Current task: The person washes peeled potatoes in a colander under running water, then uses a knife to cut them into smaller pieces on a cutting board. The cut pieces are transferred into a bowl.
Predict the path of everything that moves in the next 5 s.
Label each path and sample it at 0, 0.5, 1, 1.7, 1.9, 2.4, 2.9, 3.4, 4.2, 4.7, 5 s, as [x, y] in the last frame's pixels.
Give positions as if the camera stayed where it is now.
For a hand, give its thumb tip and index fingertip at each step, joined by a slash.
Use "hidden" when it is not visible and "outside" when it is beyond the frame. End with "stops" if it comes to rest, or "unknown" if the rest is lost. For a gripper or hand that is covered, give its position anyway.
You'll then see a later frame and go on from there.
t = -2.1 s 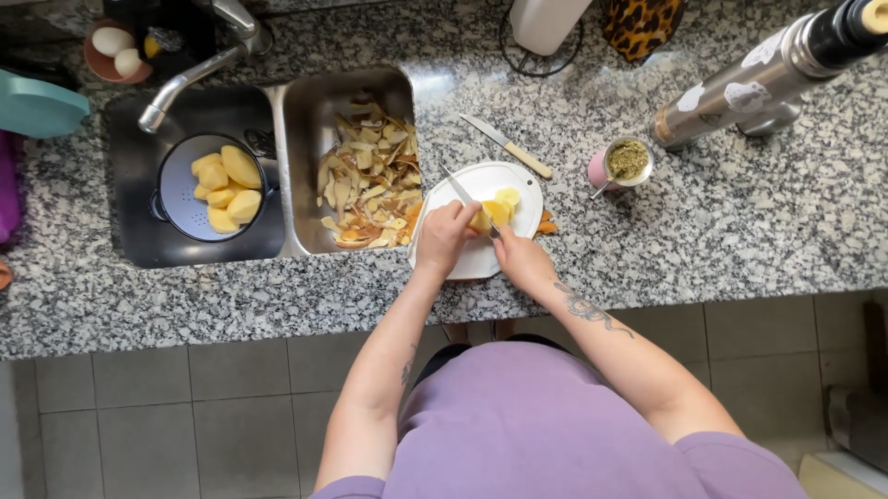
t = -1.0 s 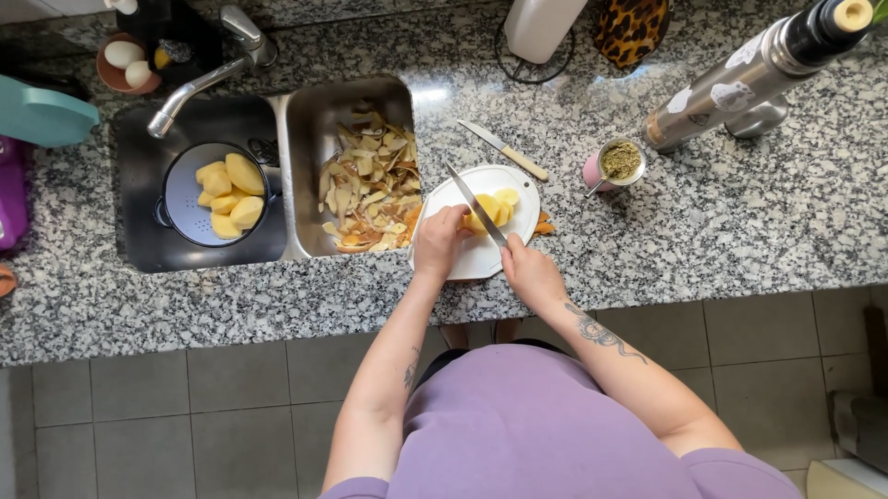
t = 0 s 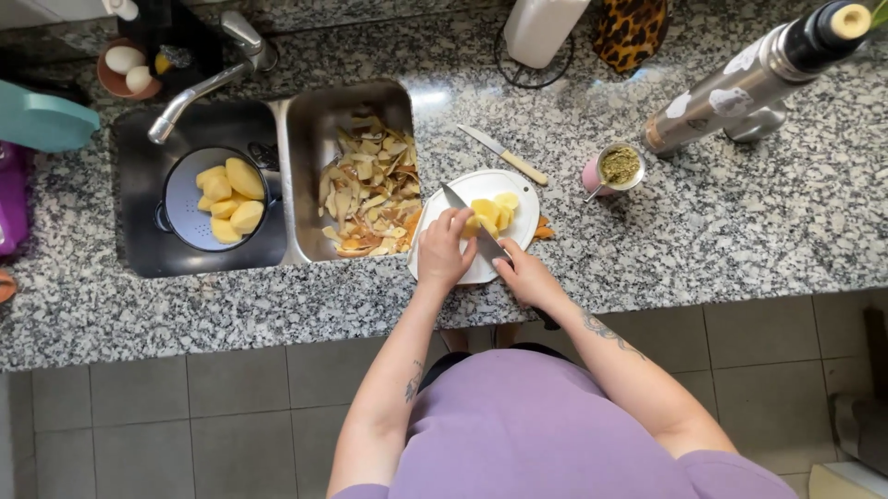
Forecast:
large black-handled knife: [487, 243] [499, 253] [495, 228] [489, 243] [486, 243] [478, 232] [479, 237] [481, 236] [469, 216] [465, 215] [473, 235]
left hand: [472, 240]/[470, 212] [479, 245]/[498, 221] [473, 247]/[469, 224] [465, 243]/[460, 230] [470, 240]/[466, 227] [472, 242]/[468, 226] [473, 241]/[465, 226] [478, 237]/[471, 221] [472, 238]/[465, 224] stops
right hand: [493, 267]/[492, 249] [503, 264]/[500, 249] [509, 264]/[509, 251] [510, 279]/[515, 273] [506, 281]/[511, 276] [495, 263]/[500, 259] [493, 267]/[499, 267] [495, 270]/[500, 268] [488, 253]/[493, 251] [481, 248]/[487, 248] [488, 269]/[493, 270]

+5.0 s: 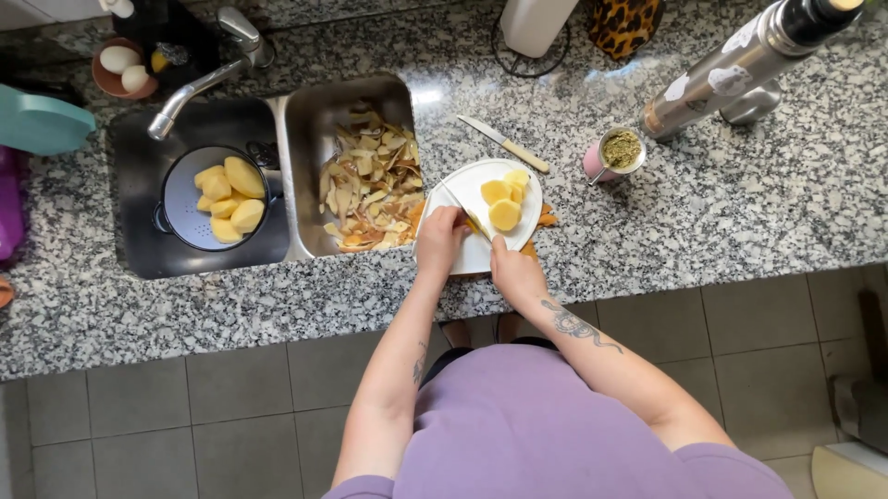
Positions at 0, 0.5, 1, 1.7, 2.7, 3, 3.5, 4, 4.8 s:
large black-handled knife: [476, 222] [483, 214] [506, 200] [507, 201] [294, 206] [254, 210] [354, 194] [534, 184] [501, 198]
potato piece cut into sticks: [470, 223] [465, 214] [478, 206] [472, 231] [278, 240] [223, 205] [216, 206] [219, 215] [219, 215]
left hand: [472, 229]/[463, 218] [471, 235]/[457, 206] [490, 228]/[478, 191] [471, 233]/[468, 229] [244, 234]/[254, 229] [226, 180]/[197, 197] [196, 181]/[198, 186] [460, 231]/[462, 218] [187, 213]/[177, 196]
right hand: [492, 255]/[497, 256] [495, 238]/[505, 236] [532, 237]/[541, 221] [544, 237]/[550, 217] [323, 235]/[303, 206] [262, 229]/[243, 205] [359, 217]/[351, 189] [525, 238]/[542, 206] [495, 257]/[509, 231]

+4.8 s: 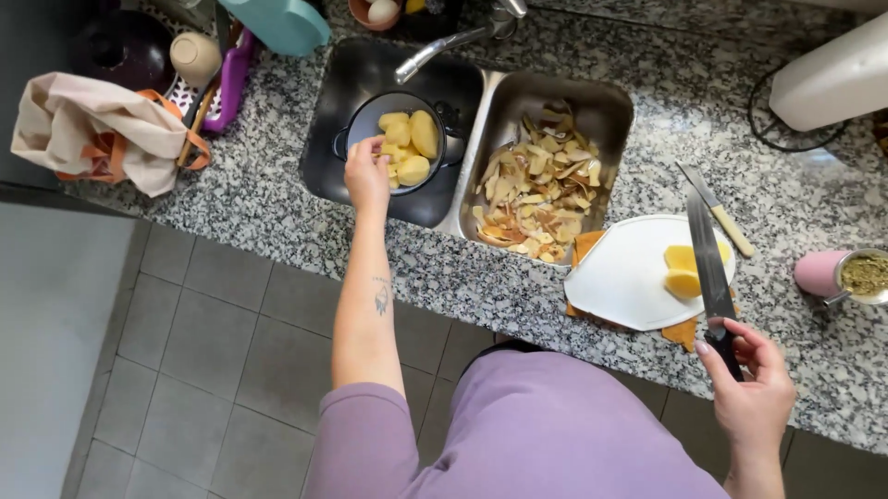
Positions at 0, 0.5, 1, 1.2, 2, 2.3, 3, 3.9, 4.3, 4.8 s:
large black-handled knife: [712, 277] [637, 278] [639, 257] [647, 273] stops
potato piece cut into sticks: [393, 164] [393, 164] [393, 164] [385, 155] [370, 153] [390, 154] [318, 148] [321, 144] [322, 142] [317, 163]
left hand: [382, 160]/[382, 141] [385, 206]/[384, 196] [386, 192]/[386, 179] [383, 172]/[392, 161] [329, 127]/[326, 139] [382, 161]/[383, 167] [304, 132]/[314, 147] [307, 130]/[315, 144] [309, 128]/[320, 129] [307, 141]/[320, 142]
right hand: [701, 344]/[727, 324] [632, 335]/[647, 315] [615, 292]/[632, 278] [509, 230]/[518, 221] [375, 154]/[378, 144] [378, 151]/[385, 141] [366, 164]/[372, 150] [367, 154]/[371, 154] [366, 159]/[371, 148] [371, 152]/[372, 154]

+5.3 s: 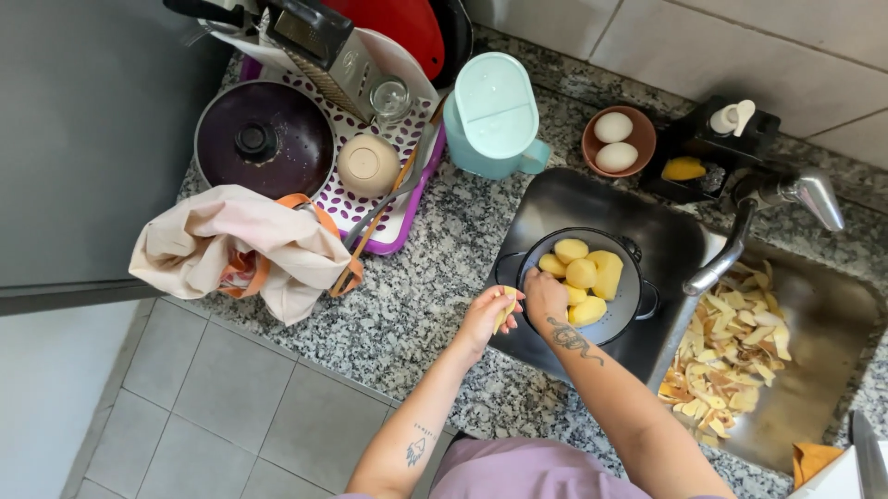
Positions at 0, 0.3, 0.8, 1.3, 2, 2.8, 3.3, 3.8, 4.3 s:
grey mixing bowl: hidden hidden hidden hidden hidden hidden [484, 425] [494, 356] [495, 379]
white cabinet door: hidden hidden hidden hidden hidden [472, 357] [396, 429] [357, 398] [357, 398]
potato piece cut into sticks: [505, 309] [507, 311] [505, 308] [504, 303] [522, 342] outside hidden hidden hidden
left hand: [512, 296]/[519, 294] [515, 298]/[524, 296] [512, 297]/[518, 295] [498, 285]/[507, 285] [528, 304]/[537, 313] outside outside unknown
right hand: [538, 281]/[536, 283] [541, 288]/[536, 283] [528, 294]/[533, 284] [516, 293]/[525, 296] [520, 389]/[524, 366] [553, 487]/[554, 473] outside [514, 352]/[511, 342] [515, 364]/[513, 357]

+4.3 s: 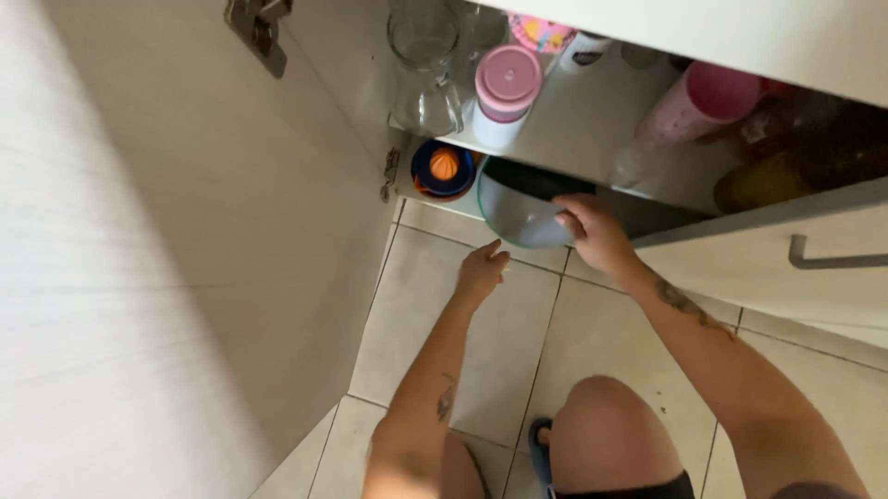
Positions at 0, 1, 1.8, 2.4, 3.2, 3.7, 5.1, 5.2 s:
grey mixing bowl: [534, 201] [515, 284] [489, 305] [477, 302] [468, 280] [450, 289] hidden hidden
clear plastic container: hidden [493, 266] [469, 280] [476, 288] [459, 317] [515, 199] hidden hidden
white cabinet door: [194, 236] [194, 236] [194, 236] [194, 236] [194, 236] [194, 236] [127, 371] [161, 384]
left hand: [506, 254]/[500, 244] [445, 304]/[438, 326] [432, 339]/[427, 361] [424, 331]/[423, 354] [410, 321]/[417, 339] [403, 327]/[408, 348] outside outside
right hand: [559, 215]/[553, 201] [552, 338]/[530, 334] [501, 300]/[501, 303] [500, 314]/[498, 311] [479, 353]/[479, 350] [534, 248]/[521, 231] unknown

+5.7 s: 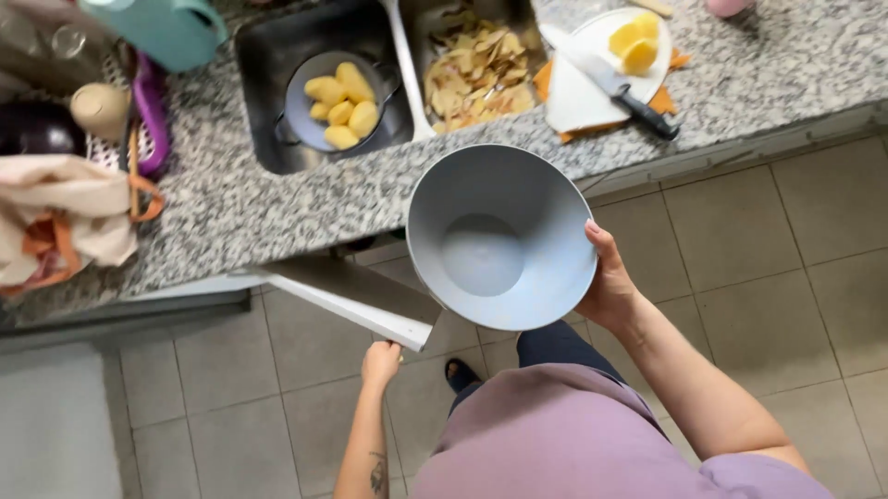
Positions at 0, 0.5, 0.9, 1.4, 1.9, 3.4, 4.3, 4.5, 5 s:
large black-handled knife: [610, 83] [610, 83] [610, 83] [610, 83] [604, 82] [641, 66] [631, 71] [616, 67] [625, 63]
grey mixing bowl: [501, 237] [539, 142] [531, 56] outside outside outside stops
potato piece cut into sticks: [401, 358] [436, 233] [535, 67] outside outside outside stops
thick potato slice: [638, 55] [638, 55] [638, 55] [638, 55] [638, 55] [613, 72] stops
left hand: [394, 346]/[396, 358] [439, 189]/[450, 223] [544, 11]/outside outside outside [630, 79]/[618, 54] stops
right hand: [587, 211]/[539, 221] [616, 94]/[597, 87] [608, 9]/[598, 20] outside [628, 97]/[639, 78] [690, 75]/[692, 71] [672, 84]/[679, 83] [656, 77]/[657, 72] [662, 74]/[665, 74]

